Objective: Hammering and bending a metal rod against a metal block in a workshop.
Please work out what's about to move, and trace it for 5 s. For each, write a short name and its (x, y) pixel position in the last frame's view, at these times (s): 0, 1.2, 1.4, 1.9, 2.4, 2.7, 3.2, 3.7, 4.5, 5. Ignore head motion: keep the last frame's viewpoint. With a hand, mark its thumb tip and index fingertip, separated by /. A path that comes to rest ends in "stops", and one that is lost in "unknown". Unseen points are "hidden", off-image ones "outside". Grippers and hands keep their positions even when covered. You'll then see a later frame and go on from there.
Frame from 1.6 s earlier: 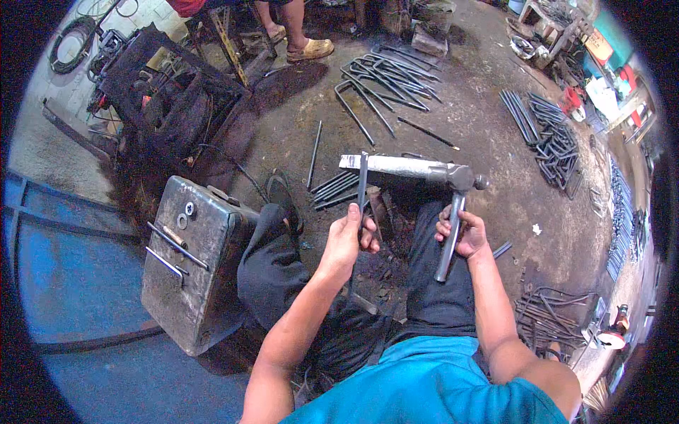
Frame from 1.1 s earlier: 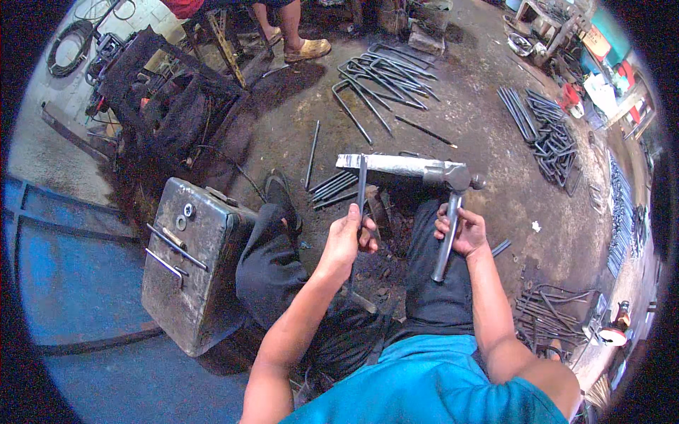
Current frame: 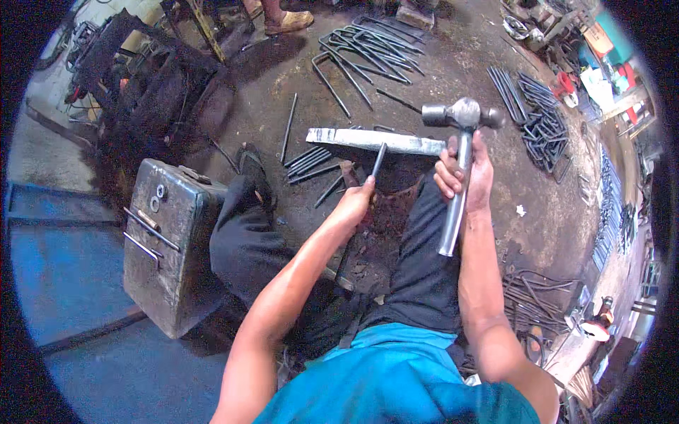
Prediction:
ball-peen hammer with metal handle: (464, 151) (403, 146) (416, 147) (417, 144) (410, 148) (420, 148) (423, 148) (432, 146) (405, 153) (408, 155)
straight steel rod: (363, 201) (375, 193) (378, 190) (377, 190) (377, 190) (376, 191) (378, 192) (376, 191) (373, 194) (370, 196)
left hand: (371, 177)/(376, 202) (380, 172)/(389, 196) (380, 173)/(390, 199) (381, 172)/(387, 201) (378, 172)/(385, 202) (381, 175)/(389, 201) (381, 174)/(387, 204) (378, 174)/(384, 202) (383, 177)/(385, 193) (382, 179)/(382, 196)
right hand: (480, 133)/(457, 151) (391, 160)/(395, 155) (398, 162)/(403, 155) (405, 157)/(412, 154) (396, 161)/(403, 158) (398, 164)/(406, 155) (397, 165)/(401, 151) (401, 165)/(410, 154) (390, 170)/(397, 161) (392, 168)/(398, 160)

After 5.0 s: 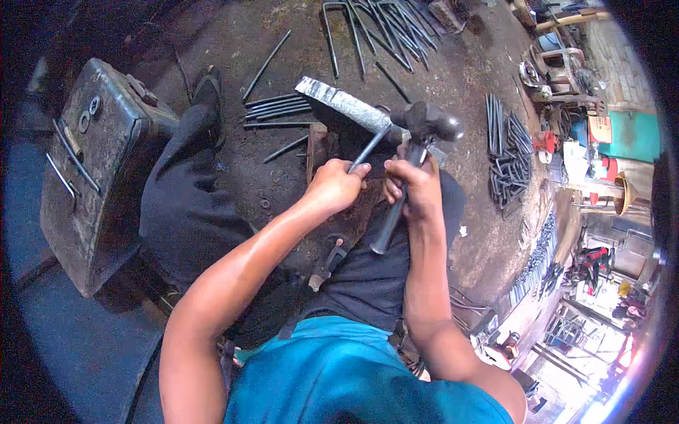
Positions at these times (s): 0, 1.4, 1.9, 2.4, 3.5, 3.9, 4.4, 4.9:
ball-peen hammer with metal handle: (415, 157) (448, 172) (465, 175) (470, 172) (533, 144) (481, 140) (452, 134) (437, 137)
left hand: (367, 166)/(356, 182) (367, 167)/(353, 179) (371, 167)/(358, 182) (369, 172)/(357, 180) (360, 165)/(351, 175) (358, 163)/(346, 171) stops
right hand: (392, 163)/(399, 156) (456, 161)/(416, 167) (472, 174)/(427, 172) (490, 178)/(437, 181) (544, 143)/(487, 150) (515, 129)/(458, 146) (485, 116)/(440, 139) (468, 114)/(426, 146)

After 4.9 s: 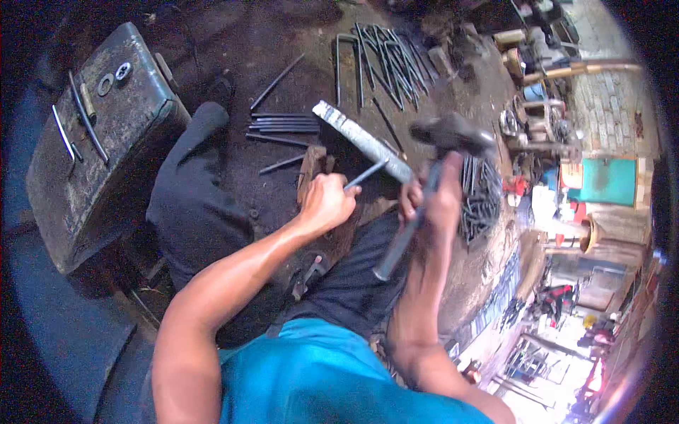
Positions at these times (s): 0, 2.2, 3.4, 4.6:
ball-peen hammer with metal handle: (436, 172) (509, 170) (458, 178) (422, 170)
straight steel rod: (332, 196) (340, 204) (342, 205) (347, 207)
left hand: (358, 191)/(346, 193) (357, 174)/(354, 201) (376, 192)/(362, 208) (373, 193)/(360, 203)
right hand: (462, 157)/(426, 178) (515, 157)/(480, 166) (467, 170)/(436, 184) (438, 143)/(417, 169)

